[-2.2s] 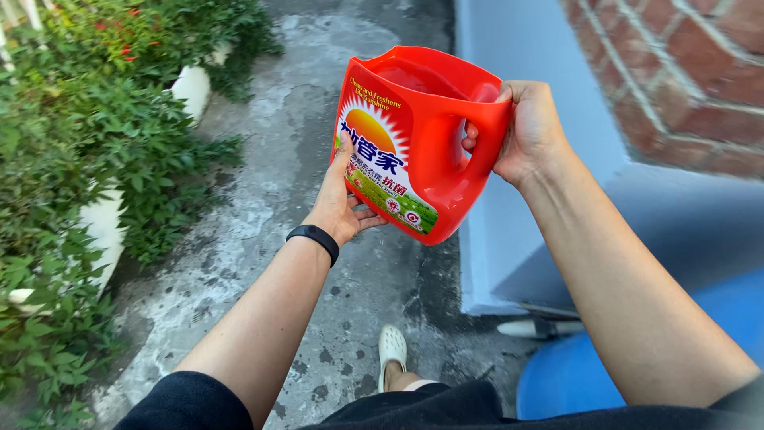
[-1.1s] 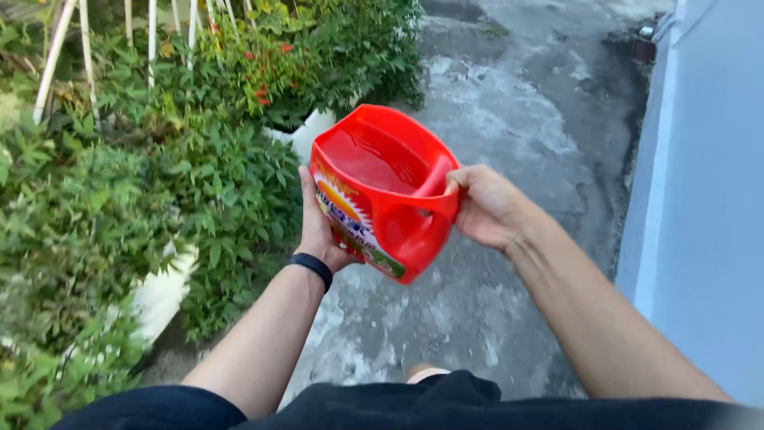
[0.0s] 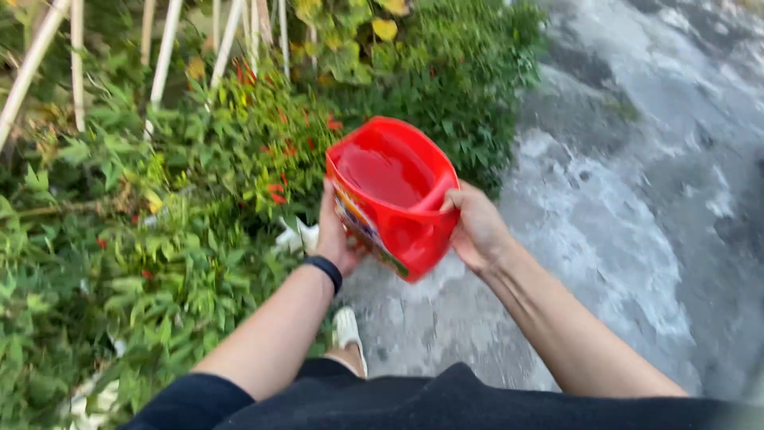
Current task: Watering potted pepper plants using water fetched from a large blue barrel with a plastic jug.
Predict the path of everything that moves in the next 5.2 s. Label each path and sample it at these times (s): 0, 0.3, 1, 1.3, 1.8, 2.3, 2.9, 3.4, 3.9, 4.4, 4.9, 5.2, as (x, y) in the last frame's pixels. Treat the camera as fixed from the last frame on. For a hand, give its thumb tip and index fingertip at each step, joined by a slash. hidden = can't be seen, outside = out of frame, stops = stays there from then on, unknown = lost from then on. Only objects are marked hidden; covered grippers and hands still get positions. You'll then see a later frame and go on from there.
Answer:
red cut-open plastic detergent jug: (393, 198) (385, 136) (371, 116) (376, 116) (393, 102) (413, 109) (427, 96) (424, 92) (385, 65) (365, 76) (342, 46) (311, 52)
left hand: (323, 184)/(357, 197) (334, 137)/(351, 146) (306, 112)/(310, 122) (309, 116)/(311, 124) (311, 116)/(313, 121) (306, 119)/(307, 124) (306, 115)/(308, 121) (304, 123)/(306, 126) (293, 135)/(294, 138) (280, 165)/(281, 168) (228, 266)/(226, 262) (203, 365)/(200, 356)
right hand: (442, 212)/(427, 187) (416, 133)/(404, 117) (375, 100)/(370, 102) (376, 99)/(374, 102) (380, 75)/(378, 79) (393, 75)/(396, 84) (395, 70)/(406, 81) (390, 70)/(407, 80) (346, 88)/(366, 82) (325, 69)/(345, 70) (322, 97)/(315, 75) (288, 92)/(292, 48)

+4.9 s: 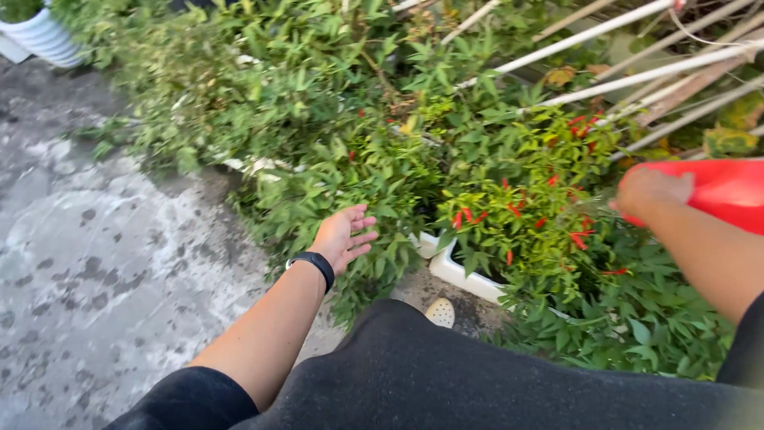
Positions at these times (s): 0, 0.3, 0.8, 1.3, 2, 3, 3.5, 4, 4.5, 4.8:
red cut-open plastic detergent jug: (707, 195) (658, 169) (208, 264) outside outside hidden hidden hidden outside outside
left hand: (358, 213)/(366, 207) (269, 238)/(281, 229) (92, 306)/(112, 287) outside outside unknown
right hand: (610, 204)/(636, 182) (583, 170)/(646, 146) (202, 243)/(203, 237) outside outside unknown

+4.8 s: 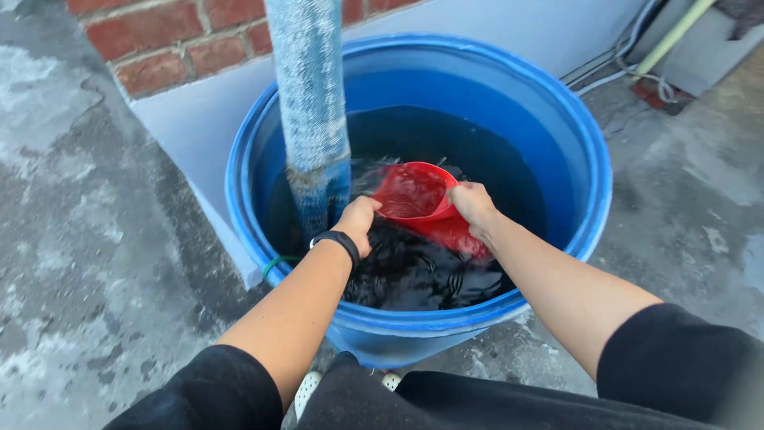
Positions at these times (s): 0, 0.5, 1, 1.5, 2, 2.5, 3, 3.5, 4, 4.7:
red cut-open plastic detergent jug: (427, 208) (464, 193) (492, 141) (400, 66) outside outside outside outside outside outside
left hand: (379, 200)/(381, 207) (404, 153)/(418, 191) (412, 93)/(442, 132) outside/(353, 44) outside outside outside outside outside outside
right hand: (447, 197)/(438, 194) (519, 178)/(512, 175) (575, 97)/(565, 100) outside outside outside outside outside outside outside

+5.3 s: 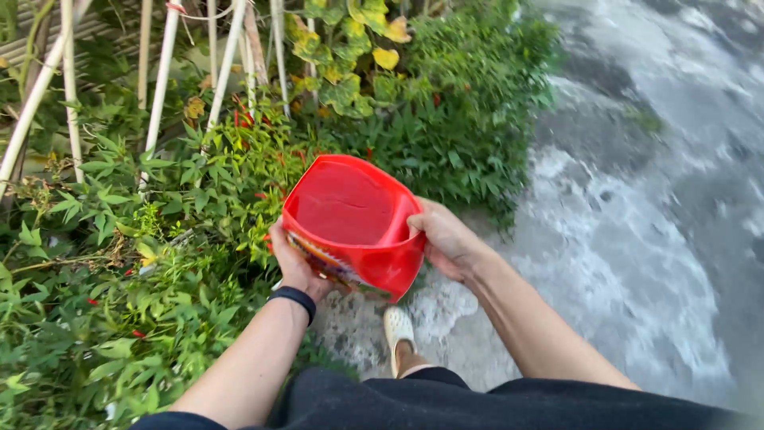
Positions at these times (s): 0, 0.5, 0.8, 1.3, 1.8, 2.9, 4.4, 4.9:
red cut-open plastic detergent jug: (353, 227) (324, 134) (268, 124) (161, 114) (171, 121) (222, 74) (273, 160) (245, 240)
left hand: (277, 215)/(324, 207) (256, 146)/(292, 140) (204, 138)/(246, 134) (130, 134)/(149, 140) (103, 183)/(120, 185) (122, 183)/(134, 185) (244, 177)/(254, 184) (216, 262)/(222, 272)
right hand: (413, 233)/(389, 208) (372, 121)/(347, 108) (304, 98)/(285, 89) (151, 83)/(147, 88) (118, 94)/(126, 102) (145, 47)/(168, 49) (258, 130)/(262, 145) (244, 227)/(234, 232)

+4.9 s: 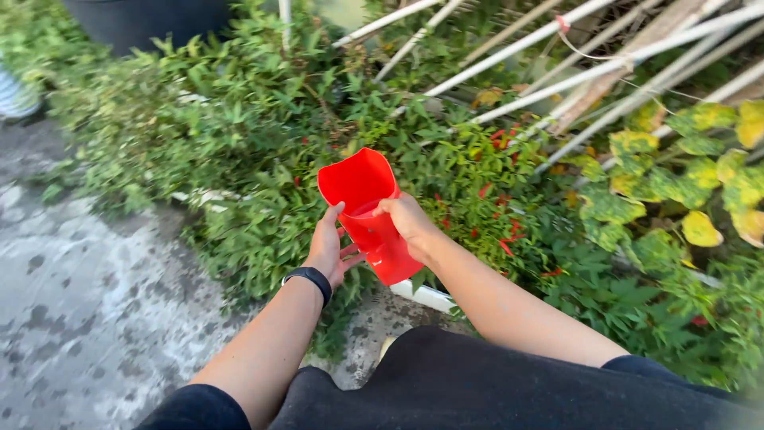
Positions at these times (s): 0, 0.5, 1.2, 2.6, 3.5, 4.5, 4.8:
red cut-open plastic detergent jug: (372, 215) (138, 287) outside hidden hidden hidden hidden
left hand: (341, 205)/(343, 212) (117, 303)/(120, 296) outside unknown
right hand: (379, 208)/(373, 202) (155, 303)/(145, 288) outside unknown

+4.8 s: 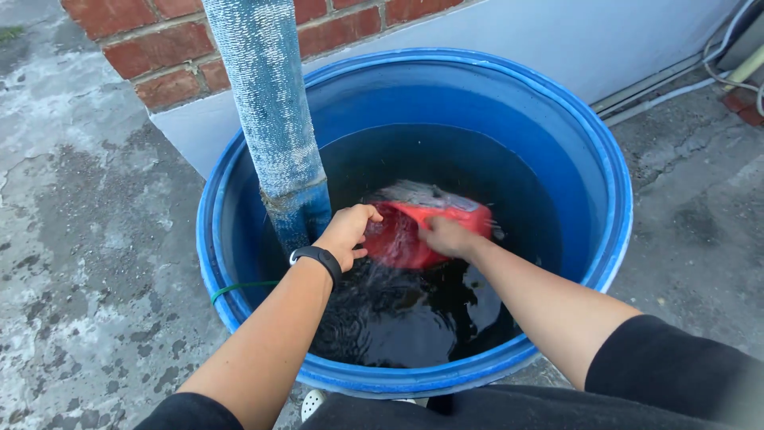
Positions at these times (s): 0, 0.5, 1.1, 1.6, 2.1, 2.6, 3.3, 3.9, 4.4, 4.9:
red cut-open plastic detergent jug: (426, 227) (433, 197) (412, 142) (308, 93) (252, 93) outside outside outside outside outside
left hand: (378, 214)/(375, 214) (353, 186)/(381, 216) (291, 128)/(362, 135) (107, 84)/(247, 85) (69, 87)/(196, 93) outside outside outside outside outside
right hand: (419, 232)/(426, 229) (489, 181)/(487, 176) (511, 73)/(507, 67) outside outside outside outside outside outside outside

